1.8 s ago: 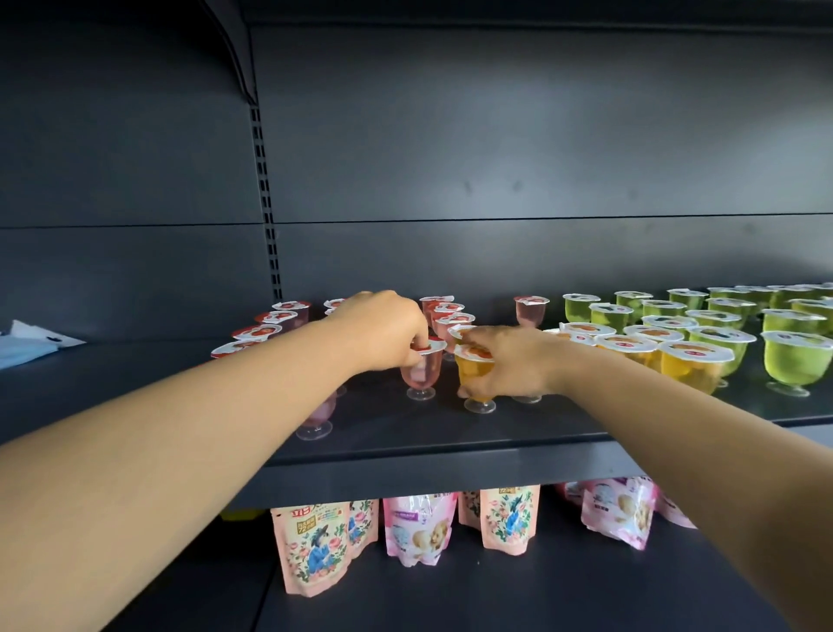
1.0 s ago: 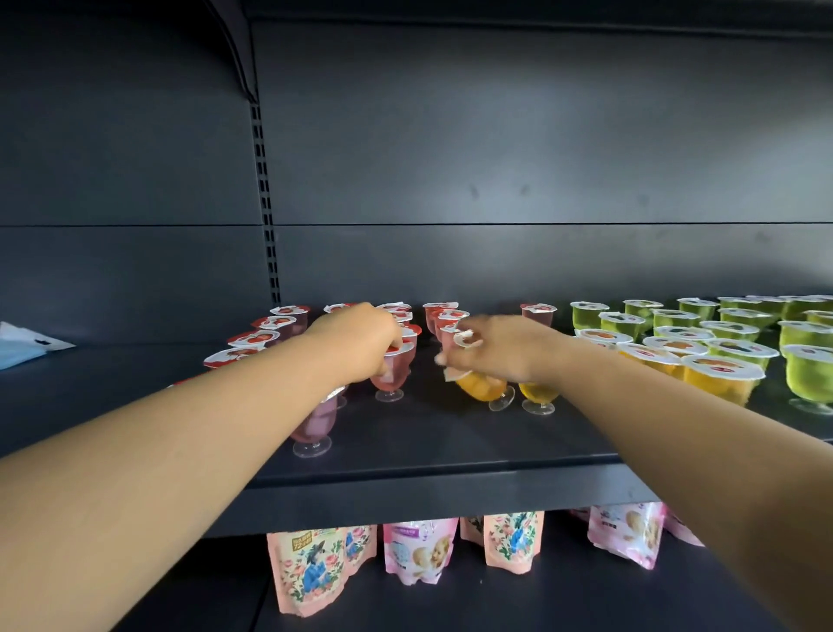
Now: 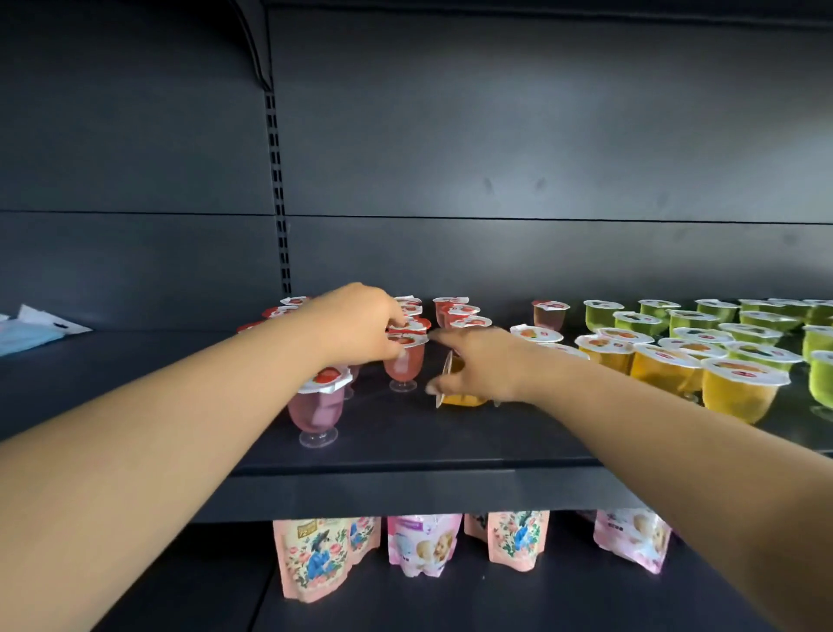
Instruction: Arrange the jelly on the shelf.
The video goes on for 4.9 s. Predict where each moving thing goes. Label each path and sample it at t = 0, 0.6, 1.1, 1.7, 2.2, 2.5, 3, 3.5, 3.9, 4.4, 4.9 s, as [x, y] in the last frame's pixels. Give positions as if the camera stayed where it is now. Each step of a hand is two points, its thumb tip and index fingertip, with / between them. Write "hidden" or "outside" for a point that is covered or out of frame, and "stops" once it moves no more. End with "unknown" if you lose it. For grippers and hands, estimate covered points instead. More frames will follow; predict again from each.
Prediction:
pink jelly cup: [549, 314] [549, 314] [549, 314] [549, 314] [548, 321] [544, 304] [484, 346] [475, 356] [473, 348] stops
orange jelly cup: [461, 383] [598, 398] [607, 391] [607, 391] [607, 391] [607, 391] [607, 391] [607, 391] [607, 391] [608, 384] [619, 385]
orange jelly cup: [536, 337] [536, 337] [536, 337] [536, 337] [536, 337] [536, 337] [536, 337] [536, 337] [536, 337] [551, 371] [559, 375]
left hand: [405, 342]/[406, 320] [429, 364]/[417, 353] [504, 416]/[490, 406] [510, 377]/[488, 396] [505, 363]/[478, 407] [499, 361]/[476, 405] [474, 394]/[457, 413] [470, 390]/[450, 425] [526, 382]/[507, 347] [559, 379]/[550, 344] [569, 378]/[555, 357]
right hand: [418, 379]/[420, 349] [570, 367]/[600, 363] [617, 363]/[649, 349] [579, 307]/[592, 313] [531, 322]/[538, 319] [520, 296]/[537, 292] [456, 324]/[485, 314] [474, 314]/[504, 324] [600, 347]/[611, 325] [604, 372]/[616, 352] [607, 378]/[624, 346]

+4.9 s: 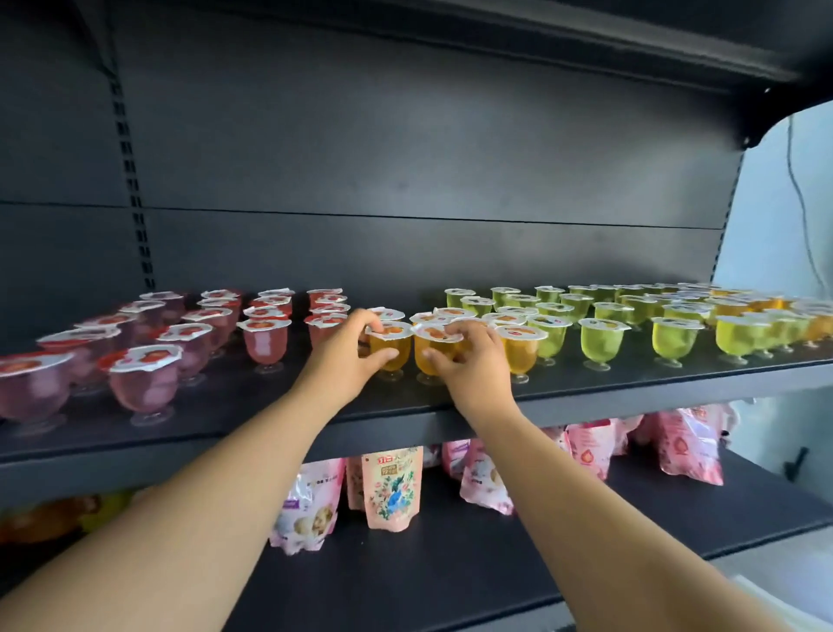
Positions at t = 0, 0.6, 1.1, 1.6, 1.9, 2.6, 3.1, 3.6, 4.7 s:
orange jelly cup: [433, 351] [336, 363] stops
orange jelly cup: [391, 347] [264, 367] stops
left hand: [397, 349]/[384, 331] [276, 364]/[254, 336] [280, 361]/[254, 331] [260, 407]/[208, 332] [282, 388]/[236, 345] [552, 450]/[509, 423] [742, 371]/[700, 384] [685, 349]/[650, 375] [394, 320]/[380, 286]
right hand: [424, 345]/[442, 320] [323, 359]/[358, 330] [318, 353]/[346, 348] [341, 396]/[358, 375] [426, 403]/[429, 380] [673, 431]/[664, 424] [798, 364]/[767, 352] [779, 317]/[749, 321] [413, 317]/[397, 318]

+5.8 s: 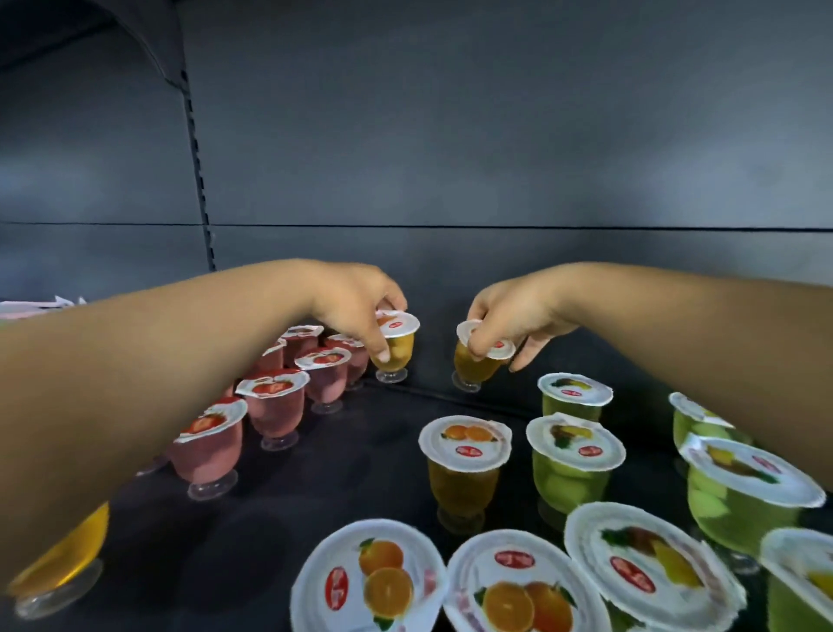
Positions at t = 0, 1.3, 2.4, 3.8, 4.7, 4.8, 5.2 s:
orange jelly cup: [394, 344] [396, 369] stops
orange jelly cup: [479, 354] [469, 382] hidden [452, 370] stops
orange jelly cup: [465, 469] [465, 469] [463, 471] [369, 397] [362, 404] stops
orange jelly cup: [371, 586] [371, 586] [371, 586] [449, 419] [437, 420] stops
orange jelly cup: outside outside outside outside outside outside [332, 466]
orange jelly cup: [525, 593] [525, 593] [525, 593] [525, 593] [510, 595] [496, 581] [463, 475]
left hand: [390, 356]/[407, 310] [393, 379]/[392, 359] [475, 502]/[479, 450] [366, 399]/[378, 370] outside outside [332, 478]/[330, 434]
right hand: [470, 361]/[465, 350] [460, 391]/[479, 368] [475, 477]/[495, 466] [399, 398]/[460, 396] outside/[436, 578] outside/[448, 571] [443, 504]/[450, 451]

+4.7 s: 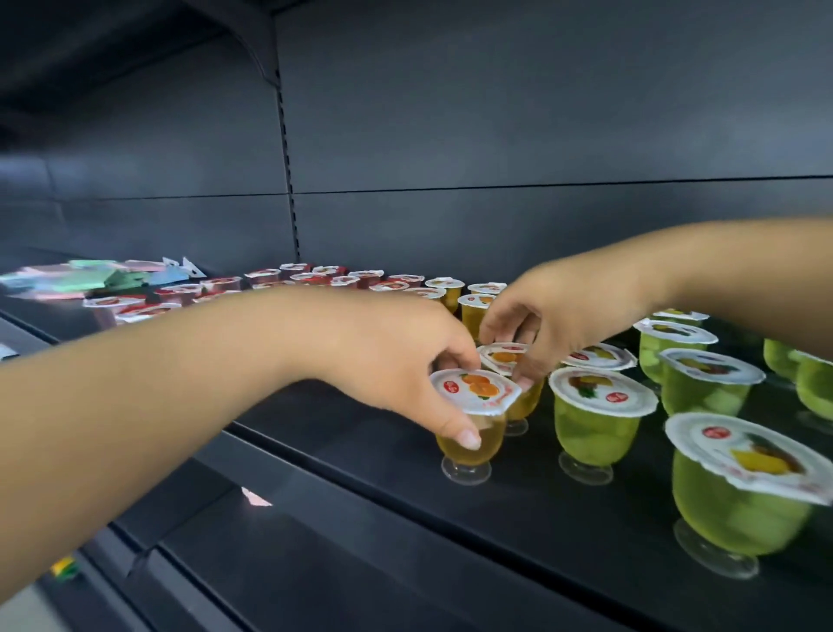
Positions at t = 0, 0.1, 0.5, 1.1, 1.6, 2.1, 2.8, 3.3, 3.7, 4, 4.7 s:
orange jelly cup: [471, 420] [447, 407] [404, 336] [405, 328] [405, 323] [404, 318] [404, 318] [404, 318] [404, 318] [404, 318] hidden
orange jelly cup: [513, 382] [505, 376] [489, 344] [473, 340] hidden hidden [467, 321] [467, 321] [467, 321] [467, 321] hidden
green jelly cup: [597, 420] [597, 420] [597, 420] [597, 420] [597, 420] [585, 421] [362, 353] [377, 350] stops
green jelly cup: [596, 360] [596, 360] [596, 360] [596, 360] [596, 360] [604, 360] [457, 373] [457, 365] [465, 365] stops
green jelly cup: [742, 493] [742, 493] [742, 493] [742, 493] [742, 493] [742, 493] [742, 493] [742, 493] [742, 493] [702, 475] [434, 426]
green jelly cup: hidden hidden hidden hidden hidden outside outside outside outside outside [625, 482]
left hand: [490, 446]/[488, 391] [459, 424]/[462, 381] [405, 340]/[400, 322] [397, 325]/[410, 300] [575, 377]/[593, 326] [598, 432]/[641, 380] [362, 355]/[390, 323] [378, 358]/[407, 322] [603, 355]/[608, 324] outside/[789, 402] [475, 449]/[430, 350]
right hand: [502, 398]/[471, 360] [498, 393]/[478, 354] [475, 345]/[480, 320] [442, 334]/[473, 322] [579, 356]/[575, 358] [596, 380]/[553, 354] [451, 364]/[441, 341] [445, 358]/[449, 336] [624, 347]/[643, 356] outside [621, 476]/[602, 418]

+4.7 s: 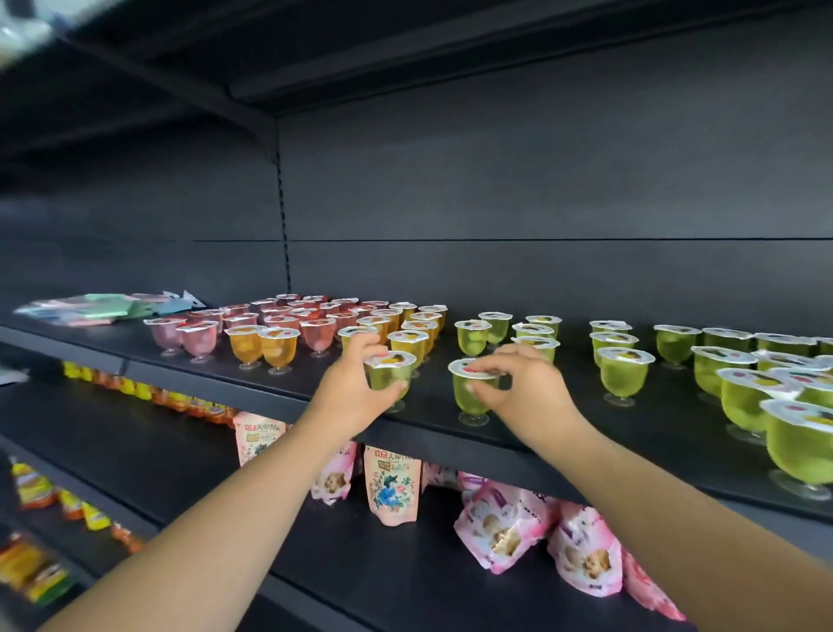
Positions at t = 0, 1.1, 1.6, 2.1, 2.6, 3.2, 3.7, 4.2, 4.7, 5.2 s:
green jelly cup: [388, 375] [338, 359] stops
green jelly cup: [475, 388] [390, 364] stops
green jelly cup: [495, 326] [495, 326] [495, 326] [495, 326] [495, 326] [491, 325] [472, 317] stops
green jelly cup: [536, 348] [536, 348] [536, 348] [536, 348] [536, 348] [536, 348] [536, 348] [536, 348] [530, 358] [449, 369]
green jelly cup: [531, 332] [531, 332] [531, 332] [531, 332] [531, 332] [531, 332] [531, 332] [531, 329] [527, 326] [480, 346]
left hand: [406, 378]/[384, 334] [351, 378]/[331, 346] [455, 346]/[449, 315] [546, 352]/[533, 323] [490, 317]/[484, 302] [478, 328]/[478, 318] [474, 331]/[468, 324] [514, 294]/[511, 295] [544, 354]/[546, 342] [465, 367]/[474, 345]
right hand: [466, 379]/[464, 359] [377, 388]/[389, 325] [532, 370]/[535, 342] [603, 360]/[610, 336] [524, 292]/[533, 291] [497, 320]/[485, 316] [479, 320]/[468, 308] [536, 323]/[520, 318] [531, 335]/[517, 326] [481, 340]/[474, 332]

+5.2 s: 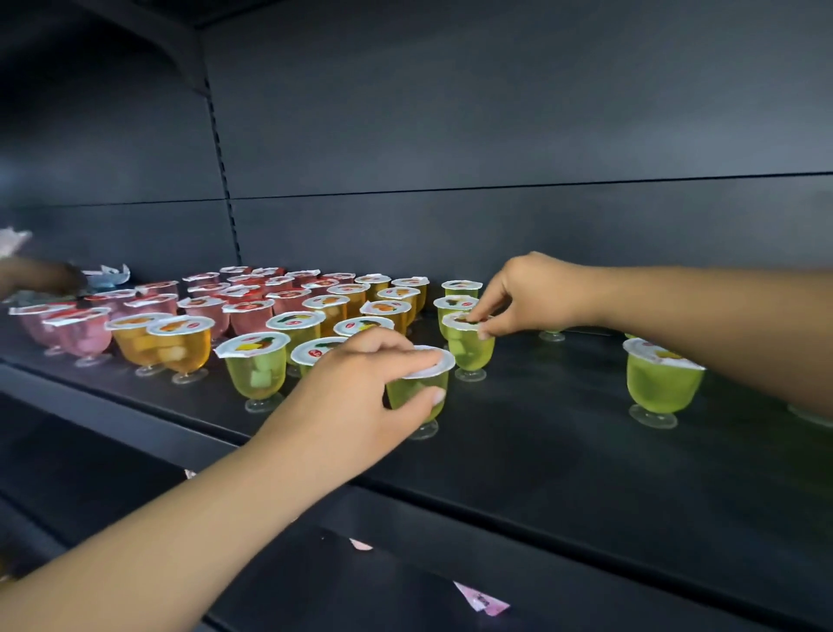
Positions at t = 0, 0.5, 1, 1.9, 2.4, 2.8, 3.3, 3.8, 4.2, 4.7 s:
green jelly cup: [418, 387] [389, 391] [402, 388] [414, 378] stops
green jelly cup: [470, 343] [448, 342] [448, 343] [463, 342] [449, 344] stops
green jelly cup: [552, 334] [552, 334] [552, 334] [552, 309] [532, 307] [539, 297] stops
green jelly cup: [661, 381] [661, 381] [661, 381] [661, 381] [661, 381] [661, 381] [648, 369] [536, 330] [530, 324] [536, 322]
green jelly cup: [657, 326] [657, 326] [657, 326] [657, 326] [657, 326] [657, 326] [673, 338] [661, 346] [660, 359] [631, 365]
left hand: [444, 382]/[459, 344] [411, 384]/[428, 343] [437, 376]/[447, 326] [491, 335]/[480, 337] [457, 331]/[439, 332] [499, 317]/[487, 296] [660, 373]/[657, 339] [543, 332]/[526, 314] [534, 323]/[531, 298] [566, 282]/[546, 257]
right hand: [471, 330]/[463, 317] [458, 329]/[450, 315] [582, 321]/[591, 311] [551, 302]/[554, 304] [532, 304]/[534, 286] [548, 289]/[563, 283] [639, 322]/[651, 322] [641, 335]/[645, 330] [638, 349]/[635, 345] [608, 352]/[591, 339]

